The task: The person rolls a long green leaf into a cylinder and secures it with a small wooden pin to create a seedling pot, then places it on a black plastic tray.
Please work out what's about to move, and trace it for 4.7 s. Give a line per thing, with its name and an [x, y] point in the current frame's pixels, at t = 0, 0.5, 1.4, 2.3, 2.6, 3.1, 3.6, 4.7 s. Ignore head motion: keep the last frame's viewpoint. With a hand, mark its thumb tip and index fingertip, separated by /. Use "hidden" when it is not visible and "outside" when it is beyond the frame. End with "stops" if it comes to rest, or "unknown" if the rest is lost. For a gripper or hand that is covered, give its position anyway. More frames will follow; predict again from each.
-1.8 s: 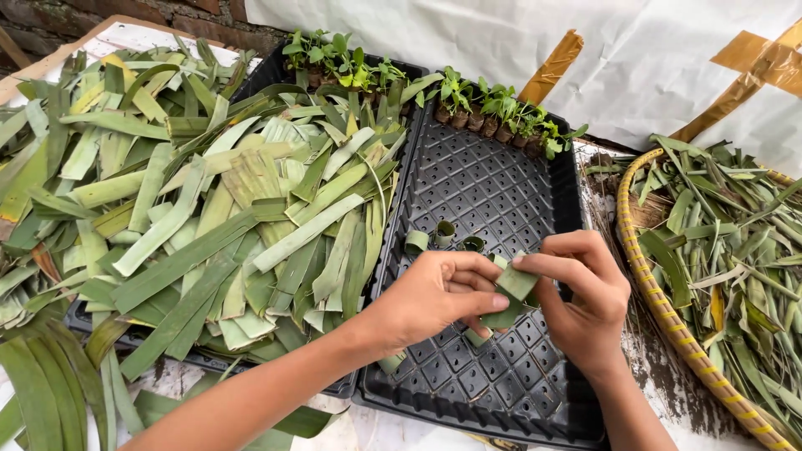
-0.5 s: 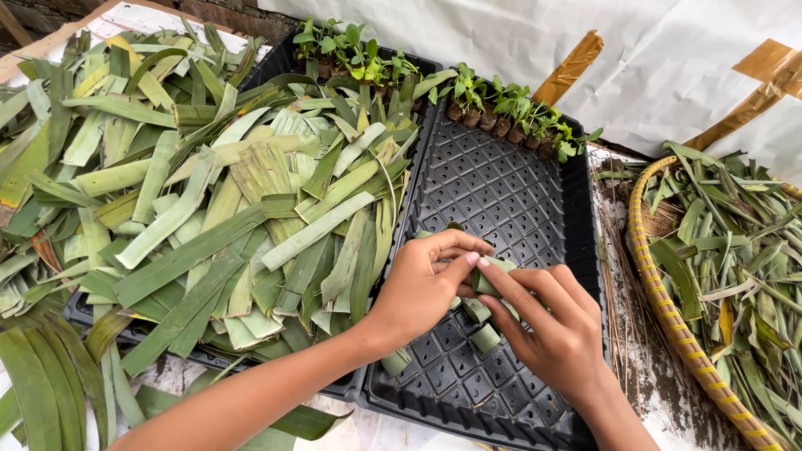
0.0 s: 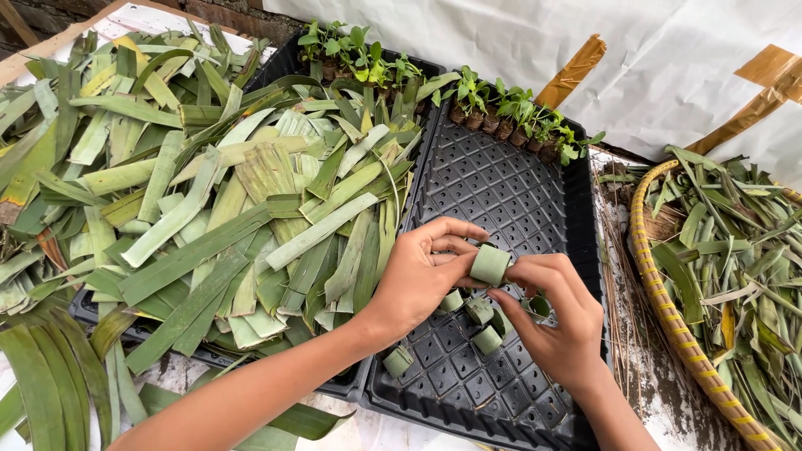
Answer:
pale green leaf strip rolled into a pot: [490, 264] [490, 266] [509, 262] [487, 258] [482, 257] [483, 259] [480, 256] [476, 255]
left hand: [489, 256]/[488, 236] [489, 264]/[486, 247] [497, 274]/[497, 262] [476, 264]/[488, 261] [474, 262]/[485, 261] [479, 264]/[482, 266] [476, 260]/[479, 262] [472, 257]/[471, 263]
right hand: [493, 292]/[508, 270] [501, 289]/[502, 278] [516, 270]/[520, 278] [532, 313]/[541, 299] [538, 299]/[540, 303] [500, 380]/[532, 373] [515, 355]/[529, 362] [548, 350]/[540, 352]

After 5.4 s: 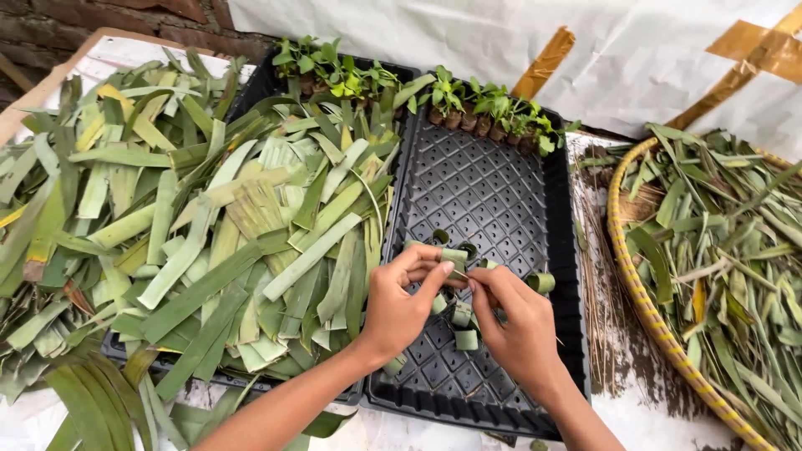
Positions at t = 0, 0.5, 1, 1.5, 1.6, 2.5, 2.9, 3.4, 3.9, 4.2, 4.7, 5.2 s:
pale green leaf strip rolled into a pot: [452, 262] [458, 267] [457, 271] [459, 262] [458, 265] [477, 271] [467, 273] [466, 260] [468, 265] [462, 262] stops
left hand: [453, 266]/[453, 266] [455, 277]/[457, 269] [449, 282]/[451, 277] [446, 264]/[451, 263] [447, 260]/[454, 267] [469, 261]/[472, 272] [462, 263]/[466, 272] [464, 262]/[468, 263] [469, 272]/[465, 267] [464, 269]/[453, 264] [466, 268]/[462, 269] [463, 265]/[467, 271]
right hand: [475, 285]/[468, 278] [477, 282]/[475, 289] [467, 287]/[465, 289] [474, 281]/[469, 279] [473, 281]/[472, 276] [498, 277]/[493, 278] [485, 276]/[482, 283] [478, 273]/[479, 274] [486, 272]/[482, 275] [475, 274]/[471, 275] [476, 274]/[471, 275] [474, 276]/[475, 286]

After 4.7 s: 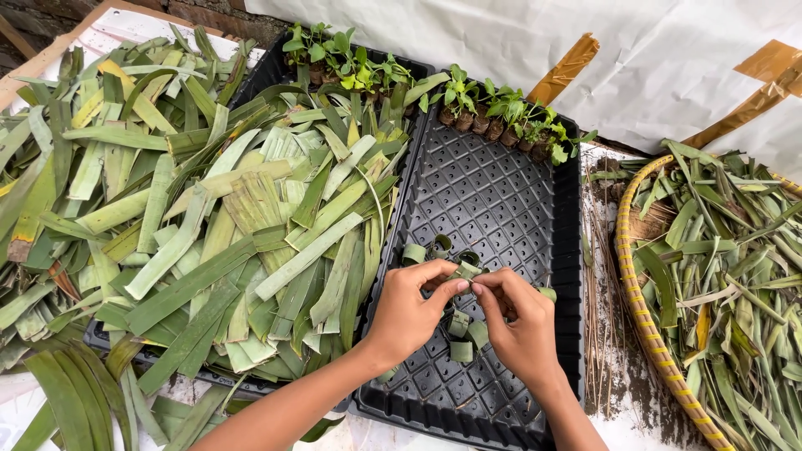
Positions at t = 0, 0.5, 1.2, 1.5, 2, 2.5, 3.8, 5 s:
pale green leaf strip rolled into a pot: [466, 273] [463, 274] [465, 278] [463, 276] [461, 274] [474, 298] [484, 286] [479, 285]
left hand: [466, 280]/[462, 280] [463, 277]/[467, 283] [464, 284]/[465, 279] [470, 280]/[473, 291] [466, 281]/[462, 269] [474, 297]/[478, 266] [481, 304]/[480, 276] [481, 302]/[466, 293]
right hand: [477, 286]/[471, 287] [475, 290]/[474, 300] [493, 293]/[492, 294] [491, 301]/[480, 309] [503, 311]/[507, 318] [483, 310]/[476, 284] [494, 300]/[487, 273] [491, 297]/[488, 293]

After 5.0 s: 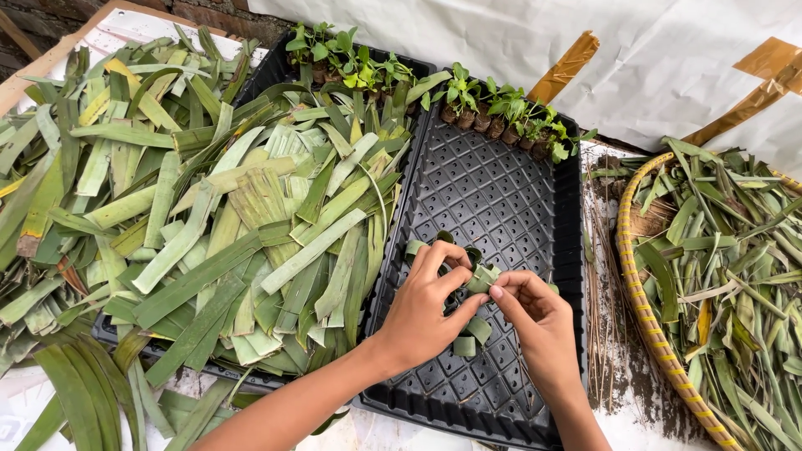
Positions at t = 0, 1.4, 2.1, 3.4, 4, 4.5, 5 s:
pale green leaf strip rolled into a pot: [482, 279] [471, 300] hidden hidden hidden hidden hidden
olive green leaf strip rolled into a pot: hidden [326, 208] [326, 208] [342, 196] [330, 204] [338, 204] [348, 211]
left hand: [485, 295]/[470, 287] [469, 305]/[462, 304] [309, 261]/[303, 241] [259, 199]/[266, 181] [295, 235]/[296, 220] [309, 244]/[293, 227] [271, 200]/[271, 183]
right hand: [495, 291]/[492, 287] [478, 305]/[476, 307] [378, 221]/[367, 202] [366, 171]/[347, 166] [353, 181]/[359, 156] [352, 180]/[357, 162] [352, 195]/[358, 166]

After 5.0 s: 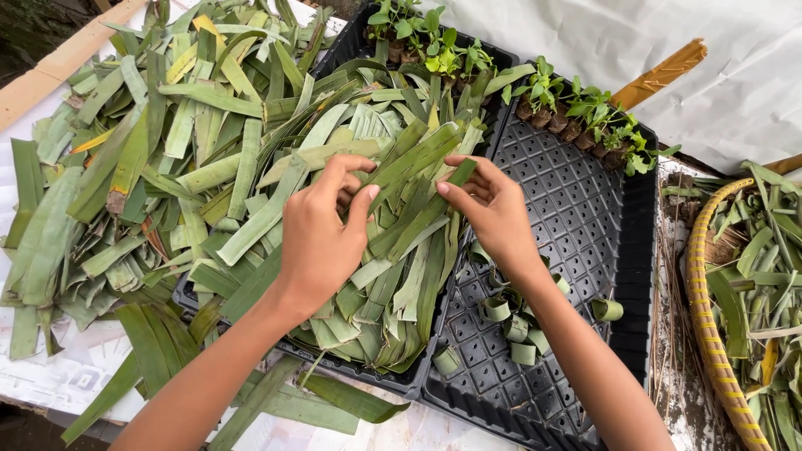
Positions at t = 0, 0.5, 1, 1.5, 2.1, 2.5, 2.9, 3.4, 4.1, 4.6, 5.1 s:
olive green leaf strip rolled into a pot: [429, 204] [437, 182] [517, 274] [565, 318] [556, 299] [527, 303] [546, 295] [554, 295] [583, 296] [577, 293] [568, 287]
left hand: [365, 187]/[371, 169] [376, 204]/[379, 190] [493, 278]/[510, 266] [568, 318]/[572, 307] [542, 301]/[562, 301] [519, 289]/[535, 284] [546, 291]/[552, 275] [555, 295]/[566, 282] [584, 304]/[586, 305] [575, 300]/[583, 302] [568, 291]/[574, 288]
right hand: [438, 189]/[446, 159] [478, 167]/[472, 169] [550, 240]/[553, 239] [597, 295]/[590, 304] [576, 295]/[584, 273] [553, 301]/[557, 296] [550, 313]/[554, 306] [560, 306]/[572, 311] [592, 305]/[584, 316] [572, 339]/[585, 338] [604, 327]/[596, 331]

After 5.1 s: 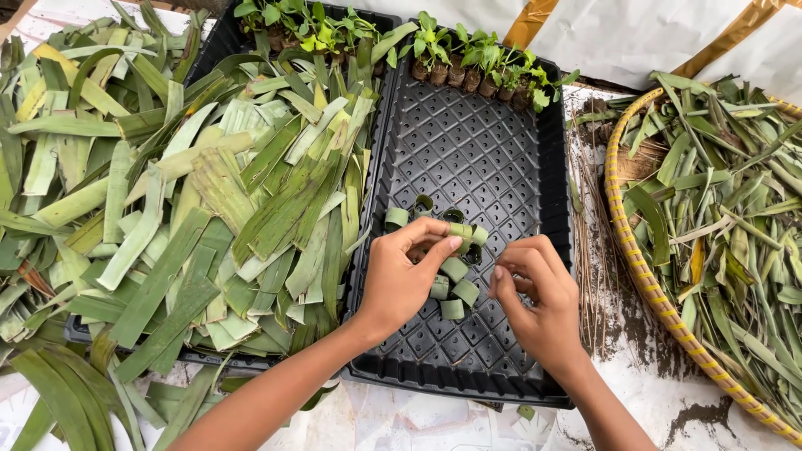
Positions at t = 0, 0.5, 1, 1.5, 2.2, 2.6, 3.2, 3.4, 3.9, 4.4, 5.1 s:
left hand: [455, 237]/[462, 233] [454, 243]/[460, 231] [451, 248]/[452, 244] [453, 235]/[464, 237] [450, 236]/[458, 245] [450, 241]/[458, 246] [445, 236]/[448, 245] [444, 236]/[452, 244] [444, 236]/[452, 243] [454, 247]/[457, 249] [453, 254]/[462, 264]
right hand: [501, 264]/[494, 271] [473, 254]/[465, 253] [469, 259]/[460, 261] [475, 256]/[475, 255] [472, 256]/[468, 254] [470, 259]/[467, 257] [470, 254]/[468, 251] [469, 255]/[467, 254] [470, 254]/[466, 251] [469, 249]/[466, 254] [473, 256]/[468, 261]

